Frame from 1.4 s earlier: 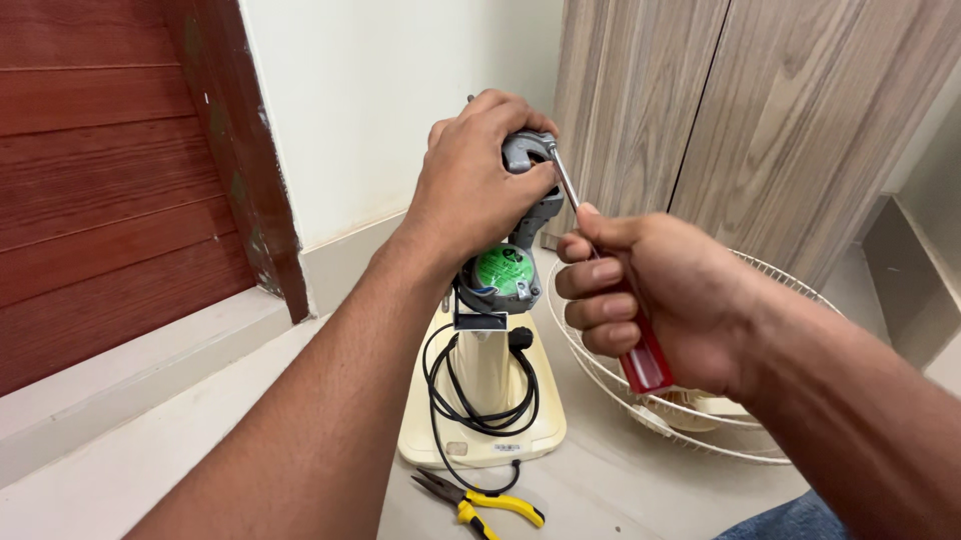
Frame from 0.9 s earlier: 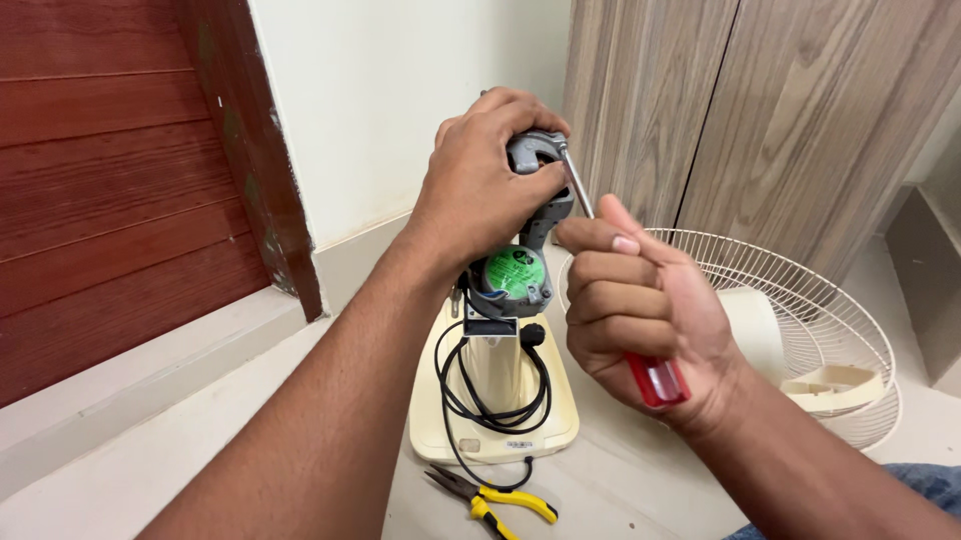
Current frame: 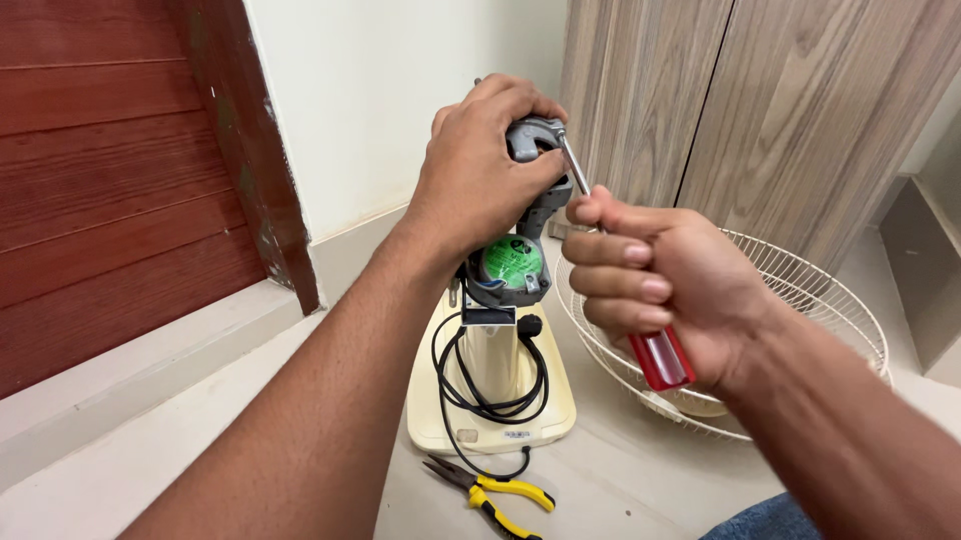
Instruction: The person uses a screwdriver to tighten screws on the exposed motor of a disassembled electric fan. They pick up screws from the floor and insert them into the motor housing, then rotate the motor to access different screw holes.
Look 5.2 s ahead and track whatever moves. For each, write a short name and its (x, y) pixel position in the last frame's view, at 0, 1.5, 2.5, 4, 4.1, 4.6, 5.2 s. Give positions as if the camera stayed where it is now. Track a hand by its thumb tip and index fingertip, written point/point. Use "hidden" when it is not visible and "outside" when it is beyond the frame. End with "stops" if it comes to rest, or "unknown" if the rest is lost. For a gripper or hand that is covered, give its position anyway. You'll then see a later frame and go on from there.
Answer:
red-handled screwdriver: (619, 266) (621, 240) (625, 228) (628, 233) (626, 233) (626, 234) (644, 221)
gray metal fan motor: (527, 156) (537, 172) (534, 157) (542, 157) stops
left hand: (557, 157)/(554, 123) (571, 166)/(585, 150) (576, 168)/(590, 122) (612, 183)/(596, 150) (606, 179)/(594, 144) (580, 172)/(592, 145) (597, 169)/(600, 145)
right hand: (590, 189)/(592, 213) (595, 166)/(570, 195) (639, 195)/(629, 201) (657, 175)/(573, 174) (659, 178)/(571, 195) (593, 223)/(592, 219) (685, 176)/(593, 163)

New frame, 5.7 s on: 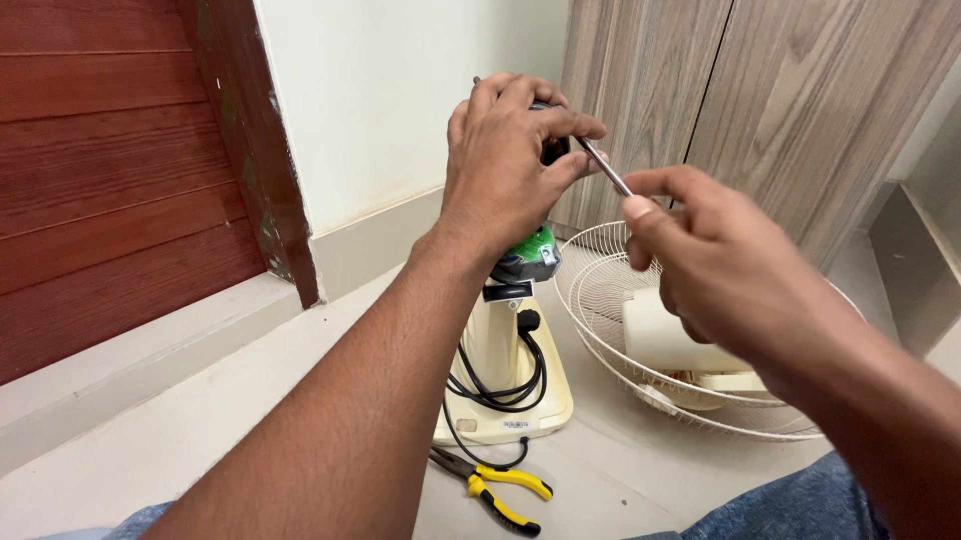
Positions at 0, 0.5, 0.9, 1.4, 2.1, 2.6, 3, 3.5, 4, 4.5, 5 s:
red-handled screwdriver: (646, 210) (636, 196) (631, 246) (633, 223) (632, 233) (637, 227) (633, 226) (634, 242) (619, 228) (616, 246) (639, 303)
gray metal fan motor: (548, 147) (548, 151) (550, 153) (551, 150) (547, 154) (542, 149) (540, 153) (549, 157) (540, 151) (533, 147) (525, 146)
left hand: (601, 167)/(595, 141) (586, 162)/(594, 139) (598, 168)/(600, 147) (575, 160)/(565, 53) (592, 172)/(595, 144) (588, 177)/(570, 44) (589, 183)/(588, 72) (604, 190)/(591, 154) (593, 192)/(579, 78) (560, 168)/(556, 81) (548, 131)/(537, 93)
right hand: (636, 210)/(632, 211) (677, 173)/(624, 145) (629, 207)/(586, 216) (624, 219)/(607, 179) (653, 200)/(577, 209) (604, 232)/(606, 233) (659, 185)/(568, 176) (687, 191)/(609, 235) (602, 226)/(571, 226) (632, 212)/(561, 221) (646, 269)/(588, 288)

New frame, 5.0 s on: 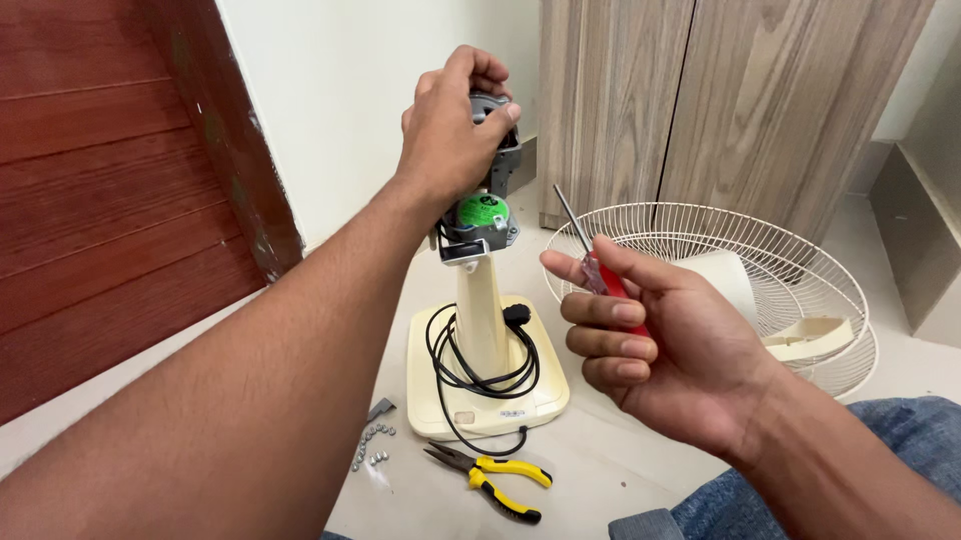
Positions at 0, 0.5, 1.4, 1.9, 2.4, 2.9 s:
red-handled screwdriver: (599, 272) (581, 295) (509, 429) (500, 426) (503, 427) (510, 423)
left hand: (508, 115)/(494, 78) (481, 75)/(467, 42) (375, 446)/(386, 424) (389, 470)/(380, 446) (389, 464)/(380, 454) (384, 431)/(375, 429)
right hand: (603, 238)/(550, 262) (572, 270)/(529, 292) (491, 432)/(493, 449) (486, 436)/(490, 452) (489, 437)/(497, 453) (494, 434)/(498, 443)

